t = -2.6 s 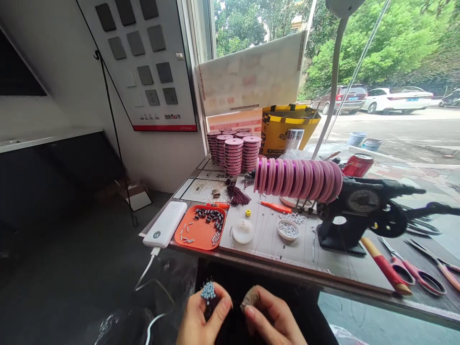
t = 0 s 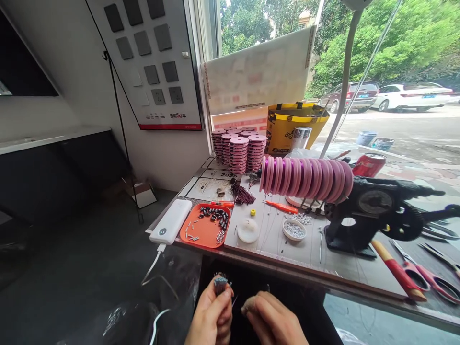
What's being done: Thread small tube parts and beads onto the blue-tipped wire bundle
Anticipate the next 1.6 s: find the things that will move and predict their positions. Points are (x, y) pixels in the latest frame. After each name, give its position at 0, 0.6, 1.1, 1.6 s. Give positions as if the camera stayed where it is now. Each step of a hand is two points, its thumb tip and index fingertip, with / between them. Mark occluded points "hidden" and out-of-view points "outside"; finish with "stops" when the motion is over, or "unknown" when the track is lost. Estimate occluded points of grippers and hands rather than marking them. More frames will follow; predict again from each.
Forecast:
blue-tipped wire bundle: (220, 286) (224, 290) (222, 303) (200, 286)
left hand: (233, 284)/(229, 300) (230, 295)/(228, 292) (236, 297)/(236, 312) (214, 278)/(213, 304)
right hand: (249, 312)/(246, 319) (248, 308)/(248, 319) (256, 305)/(251, 310) (244, 313)/(247, 336)

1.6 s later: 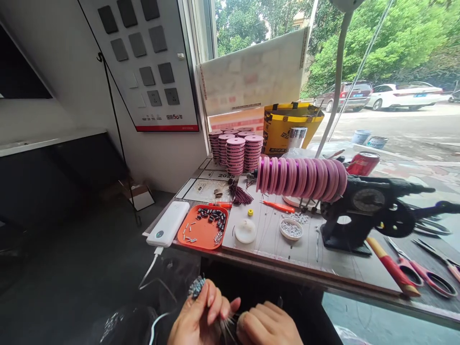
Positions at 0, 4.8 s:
right hand: (242, 315)/(246, 338) (262, 253)/(256, 258)

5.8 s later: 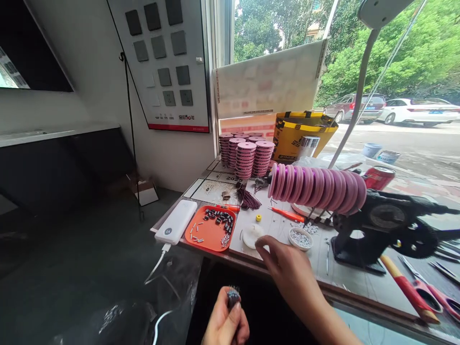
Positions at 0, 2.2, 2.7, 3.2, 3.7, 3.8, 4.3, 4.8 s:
blue-tipped wire bundle: hidden hidden (196, 279) (223, 293) stops

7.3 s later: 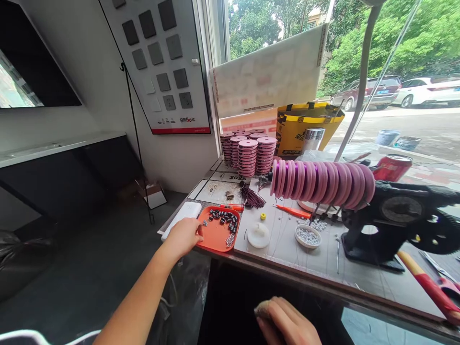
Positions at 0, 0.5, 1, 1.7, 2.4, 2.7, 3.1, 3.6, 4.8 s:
blue-tipped wire bundle: (203, 224) (209, 225) (214, 283) (214, 284) (227, 315) (229, 302) (217, 282) (236, 292) (235, 303)
small silver tube part: hidden hidden (239, 293) (243, 296) (255, 312) hidden hidden hidden hidden
left hand: (201, 236)/(200, 238) (202, 238)/(204, 239) (244, 296)/(237, 286) (246, 295)/(230, 295) (250, 310)/(249, 329) (259, 313)/(252, 309) (245, 290)/(241, 299) (245, 293)/(243, 313) (241, 300)/(244, 308)

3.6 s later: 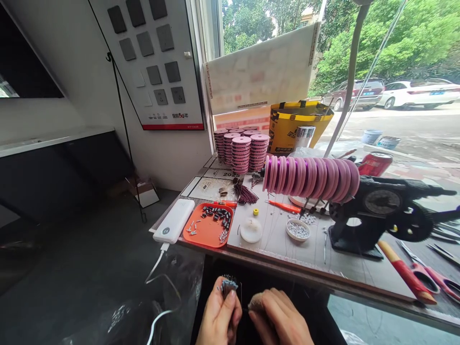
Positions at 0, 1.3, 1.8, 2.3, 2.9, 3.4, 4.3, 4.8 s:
blue-tipped wire bundle: (229, 287) (227, 297) (216, 290) (202, 282) (190, 282) (213, 278) (221, 284) (215, 289)

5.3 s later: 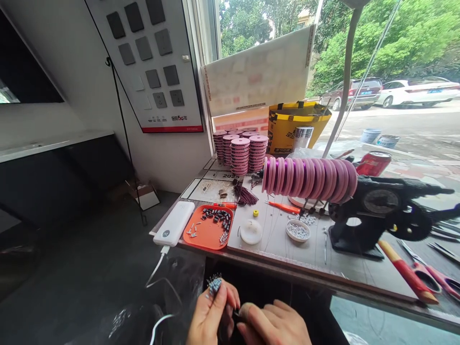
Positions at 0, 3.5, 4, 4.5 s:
blue-tipped wire bundle: (215, 287) (218, 293) (218, 301) (218, 299)
left hand: (230, 286)/(233, 309) (228, 297)/(234, 299) (230, 301)/(232, 311) (235, 304)/(232, 312)

